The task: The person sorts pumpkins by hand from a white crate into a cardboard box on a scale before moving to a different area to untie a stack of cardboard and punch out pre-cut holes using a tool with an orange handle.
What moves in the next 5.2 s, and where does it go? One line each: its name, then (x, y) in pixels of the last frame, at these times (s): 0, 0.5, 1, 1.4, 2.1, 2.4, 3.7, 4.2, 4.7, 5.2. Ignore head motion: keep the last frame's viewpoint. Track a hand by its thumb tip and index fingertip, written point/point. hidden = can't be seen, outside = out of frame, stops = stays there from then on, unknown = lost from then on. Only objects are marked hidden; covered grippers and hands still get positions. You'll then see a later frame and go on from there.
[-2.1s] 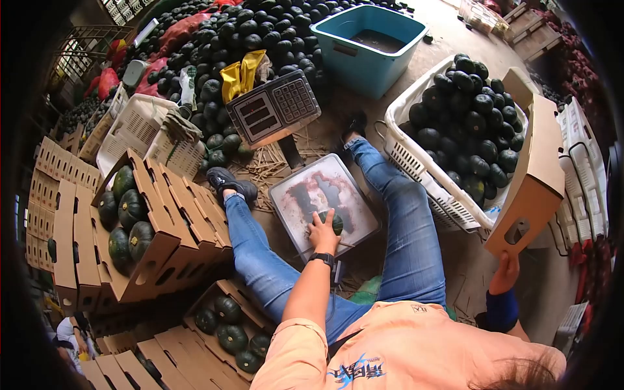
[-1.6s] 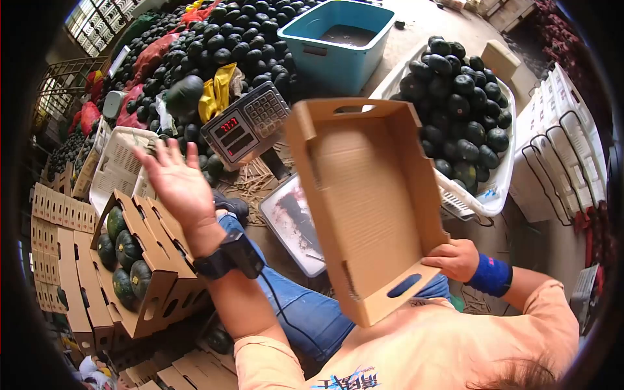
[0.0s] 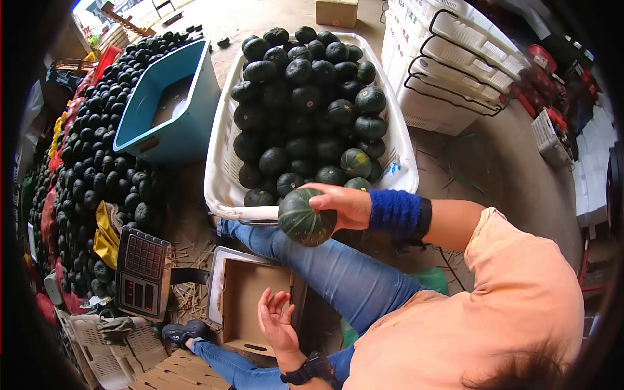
dark green pumpkin: (307, 216) (246, 281) (247, 279) (247, 279) (247, 279) (247, 279) (247, 279) (247, 279) (247, 279) (241, 280)
dark green pumpkin: (371, 100) (364, 101) (277, 279) (250, 312) (253, 308) stops
green pumpkin with yellow patch: (356, 162) (356, 162) (356, 163) (355, 163) (293, 238) (274, 294) (274, 286) stops
dark green pumpkin: hidden hidden hidden hidden hidden (319, 182) (272, 338) (258, 334) (246, 331) (246, 331)
dark green pumpkin: hidden hidden hidden hidden hidden hidden (264, 173) (251, 338) hidden hidden
left hand: (267, 308)/(262, 289) (254, 280)/(237, 275) (255, 299)/(248, 269) (260, 310)/(242, 305) (251, 312)/(248, 274) (265, 295)/(257, 289) (265, 336)/(244, 338) (237, 343)/(235, 329) (234, 301)/(215, 300) (247, 278)/(235, 272)
right hand: (306, 203)/(290, 201) (364, 112)/(358, 91) (325, 163)/(310, 150) (352, 166)/(349, 148) (313, 189)/(292, 178) (320, 194)/(316, 174) (255, 171)/(252, 167) (258, 205)/(248, 193) (341, 109)/(340, 104) (320, 150)/(312, 139)

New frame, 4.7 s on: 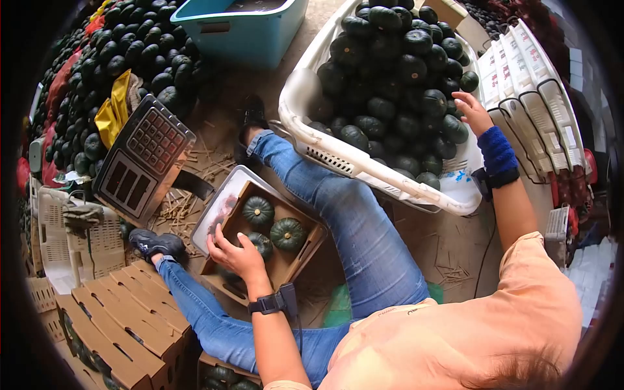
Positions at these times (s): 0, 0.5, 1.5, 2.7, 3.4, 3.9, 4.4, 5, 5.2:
open cardboard box: (263, 242) (263, 242) (263, 242) (263, 242) (258, 256) (266, 372) outside outside outside
dark green pumpkin: (257, 211) (260, 214) hidden (235, 245) (258, 217) (239, 311) outside stops
dark green pumpkin: (258, 245) (258, 245) (258, 245) (258, 245) (258, 244) (270, 341) outside stops
green pumpkin with yellow patch: (288, 234) (288, 234) (288, 234) (288, 234) (290, 231) (308, 315) (219, 385) stops
dark green pumpkin: (228, 272) (228, 272) (228, 272) (228, 272) (263, 277) (292, 377) outside stops
dark green pumpkin: hidden (407, 120) (283, 304) (216, 286) (233, 261) (245, 362) outside stops
dark green pumpkin: hidden hidden (380, 18) (300, 306) hidden hidden hidden hidden hidden
left hand: (241, 234)/(220, 225) (270, 214)/(258, 202) (250, 299)/(275, 289) (274, 315)/(269, 295) (236, 285)/(240, 290) outside outside outside outside
right hand: (453, 99)/(450, 94) (406, 122)/(401, 108) (376, 29)/(383, 4) (297, 303)/(283, 285) (273, 209)/(280, 196) (267, 349)/(245, 314) outside (395, 305)/(394, 282) (431, 287)/(430, 269)

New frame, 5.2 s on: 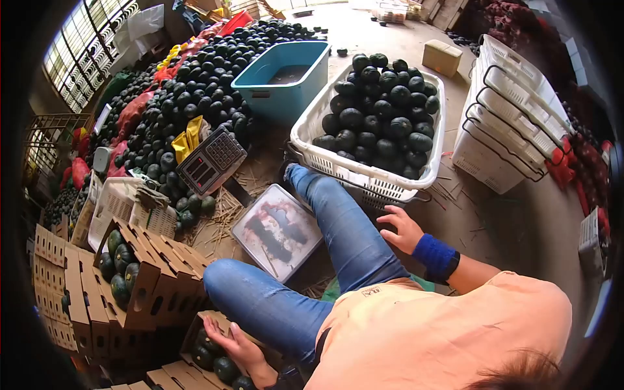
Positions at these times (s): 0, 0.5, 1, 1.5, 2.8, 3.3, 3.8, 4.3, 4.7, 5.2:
left hand: (233, 326)/(208, 317) (248, 297)/(227, 276) (222, 265)/(224, 254) (222, 291)/(218, 302) (583, 317)/(577, 313) unknown
right hand: (384, 234)/(380, 218) (377, 182)/(382, 174) (380, 180)/(377, 174) (384, 203)/(387, 195) (360, 370)/(365, 357) outside unknown

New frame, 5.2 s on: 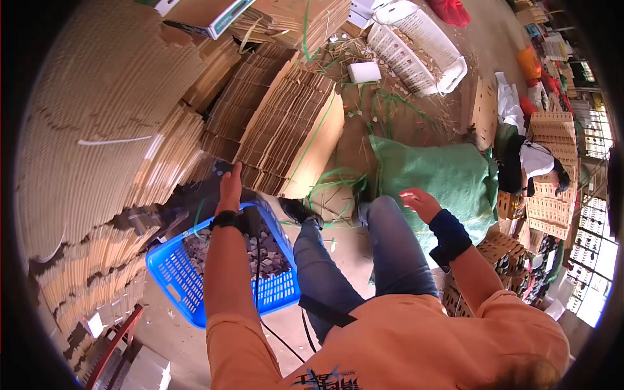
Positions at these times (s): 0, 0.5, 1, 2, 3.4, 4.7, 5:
stack of flat cardboard sheets: (297, 135) (330, 163) (351, 167) (349, 160) (342, 161) (305, 138) (305, 138)
green plastic strap: (312, 139) (342, 154) (367, 166) (373, 138) (351, 146) (330, 118) (330, 118)
left hand: (238, 165)/(234, 173) (301, 193)/(296, 199) (358, 177)/(353, 175) (350, 145)/(362, 150) (341, 148)/(345, 151) (336, 183)/(317, 183) (336, 195)/(316, 195)
right hand: (405, 199)/(400, 194) (324, 104)/(317, 98) (368, 142)/(363, 144) (362, 160)/(368, 161) (350, 139)/(349, 140) (364, 94)/(358, 91) (335, 106)/(330, 104)

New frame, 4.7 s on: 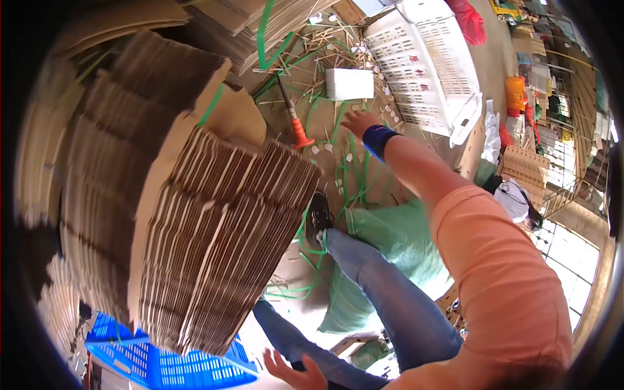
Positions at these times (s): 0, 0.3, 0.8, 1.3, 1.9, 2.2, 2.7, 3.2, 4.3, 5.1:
stack of flat cardboard sheets: (244, 244) (244, 244) (255, 244) (255, 257) (306, 278) (327, 377) outside outside outside (218, 359)
punch tool with orange handle: (296, 127) (291, 118) (377, 167) (426, 229) (469, 224) (467, 224) outside outside outside outside
left hand: (305, 357)/(275, 353) (300, 346)/(270, 347) (261, 285)/(203, 289) (282, 304)/(223, 302) (346, 323)/(314, 322) outside outside outside outside outside/(207, 389)
right hand: (350, 133)/(340, 125) (295, 135)/(287, 130) (369, 176)/(364, 165) (414, 243)/(412, 227) (456, 237)/(453, 221) (445, 235)/(447, 228) outside outside outside outside

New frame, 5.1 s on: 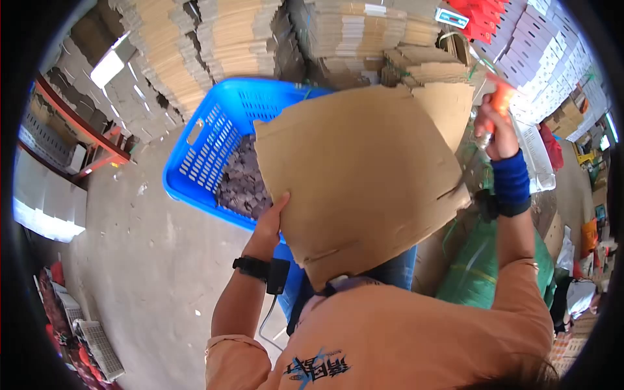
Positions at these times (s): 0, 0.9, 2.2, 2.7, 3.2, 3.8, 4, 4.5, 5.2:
stack of flat cardboard sheets: (361, 180) (355, 187) (350, 185) (351, 185) (354, 192) (350, 191) (359, 192) (360, 186) (347, 184)
punch tool with orange handle: (495, 112) (478, 193) (403, 191) (398, 196) (448, 133) (419, 125) (331, 130) (309, 161) (404, 117)
left hand: (287, 193)/(293, 192) (297, 186)/(273, 177) (289, 189)/(269, 184) (275, 145)/(281, 149) (276, 152)/(278, 155) (278, 154)/(268, 159) (276, 157)/(267, 162) (274, 152)/(269, 158) (273, 155)/(272, 162)
right hand: (485, 107)/(482, 104) (347, 204)/(350, 173) (362, 211)/(361, 191) (352, 205)/(342, 188) (343, 193)/(330, 167) (317, 168)/(311, 147) (302, 164)/(299, 148) (296, 159)/(293, 146) (313, 143)/(312, 128)

